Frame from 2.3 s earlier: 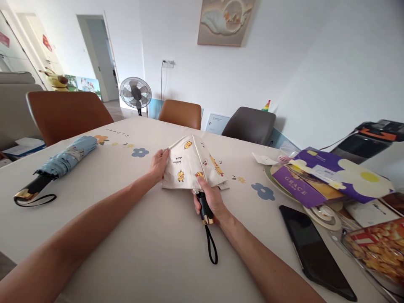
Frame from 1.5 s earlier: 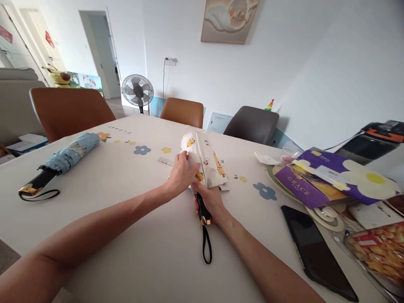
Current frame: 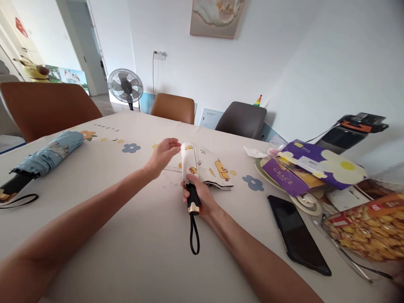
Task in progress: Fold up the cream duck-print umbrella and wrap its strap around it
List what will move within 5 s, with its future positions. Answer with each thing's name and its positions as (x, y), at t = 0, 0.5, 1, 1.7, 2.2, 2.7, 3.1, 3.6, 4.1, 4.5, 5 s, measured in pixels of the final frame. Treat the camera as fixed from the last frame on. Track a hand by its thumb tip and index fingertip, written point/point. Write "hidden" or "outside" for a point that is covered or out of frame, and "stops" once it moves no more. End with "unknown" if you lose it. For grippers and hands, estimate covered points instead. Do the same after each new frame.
cream duck-print umbrella: (192, 171) (192, 163) (190, 165) (201, 171) (191, 167) (193, 166) (193, 166) (192, 168) stops
left hand: (179, 148)/(178, 142) (226, 180)/(234, 182) (235, 172)/(234, 176) (201, 139)/(207, 136) (156, 154)/(161, 152) (154, 159)/(159, 161) (157, 162)/(162, 165) (157, 164)/(163, 168) unknown

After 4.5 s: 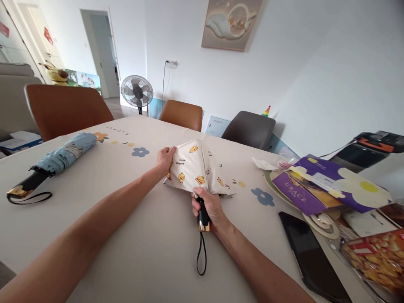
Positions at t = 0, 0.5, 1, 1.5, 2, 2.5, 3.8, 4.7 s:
cream duck-print umbrella: (199, 177) (199, 178) (199, 180) (196, 178) (197, 179) (206, 182) (210, 179) (208, 179)
left hand: (177, 148)/(173, 156) (182, 153)/(184, 150) (205, 161)/(197, 156) (198, 158)/(195, 157) (201, 157)/(200, 158) (204, 169)/(198, 162) (249, 182)/(256, 185) (172, 165)/(180, 161)
right hand: (194, 188)/(196, 196) (192, 190)/(195, 198) (189, 193)/(193, 202) (187, 193)/(184, 199) (186, 194)/(185, 201) (195, 187)/(196, 194) (200, 187)/(203, 188) (202, 184)/(201, 188)

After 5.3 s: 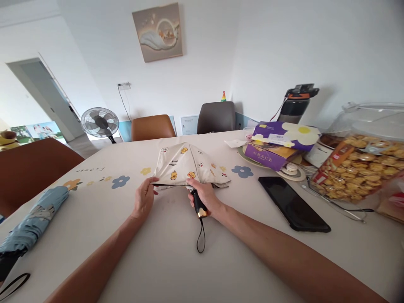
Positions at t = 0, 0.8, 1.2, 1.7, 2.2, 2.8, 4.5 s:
cream duck-print umbrella: (189, 173) (188, 175) (188, 176) (189, 175) (183, 182) (179, 183) (189, 178)
left hand: (151, 184)/(158, 180) (162, 166)/(163, 170) (161, 169)/(159, 174) (170, 167)/(171, 164) (180, 166)/(180, 164) (172, 163)/(177, 164) (229, 182)/(228, 183)
right hand: (187, 178)/(191, 189) (185, 183)/(189, 192) (186, 177)/(189, 191) (185, 182)/(189, 193) (178, 198)/(181, 203) (172, 196)/(173, 196) (186, 183)/(190, 187)

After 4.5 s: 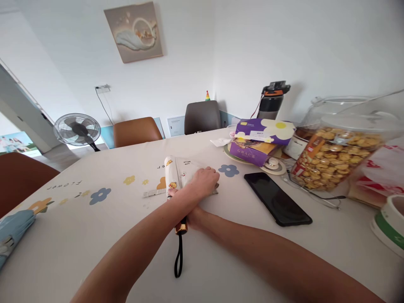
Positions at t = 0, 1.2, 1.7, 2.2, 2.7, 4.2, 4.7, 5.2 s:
cream duck-print umbrella: (174, 183) (175, 185) (173, 185) (171, 186) (158, 197) (168, 187) (159, 190) (152, 209)
left hand: (215, 183)/(215, 183) (133, 184)/(132, 179) (127, 188)/(126, 184) (124, 192)/(125, 186) unknown
right hand: (171, 190)/(175, 194) (164, 197)/(167, 202) (174, 181)/(173, 200) (165, 194)/(172, 210) (156, 207)/(166, 220) (160, 195)/(170, 209) (153, 203)/(162, 218) (145, 225)/(157, 240)

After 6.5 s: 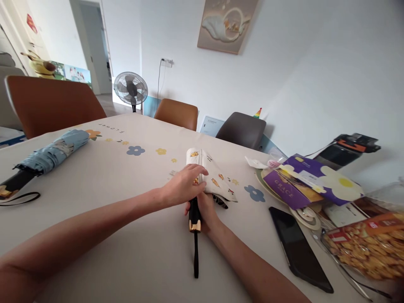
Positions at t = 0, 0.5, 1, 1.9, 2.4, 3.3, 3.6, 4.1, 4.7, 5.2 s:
cream duck-print umbrella: (199, 179) (197, 180) (196, 178) (197, 178) (197, 178) (193, 180) (193, 180) (189, 181) (194, 180) (194, 180)
left hand: (204, 182)/(211, 175) (222, 200)/(231, 206) (236, 185)/(239, 190) (163, 161)/(166, 160) (158, 165)/(162, 166) (166, 156)/(163, 163) (165, 162)/(161, 170) (168, 144)/(165, 150) (168, 160)/(165, 168) (166, 172)/(164, 174)

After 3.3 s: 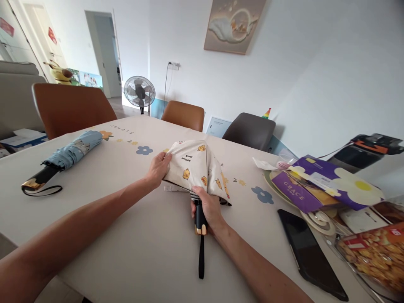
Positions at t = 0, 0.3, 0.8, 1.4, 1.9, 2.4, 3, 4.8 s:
left hand: (174, 156)/(170, 162) (172, 162)/(168, 169) (175, 145)/(172, 150) (176, 160)/(172, 168) (173, 171)/(171, 174) (196, 171)/(193, 164) (201, 161)/(201, 163) unknown

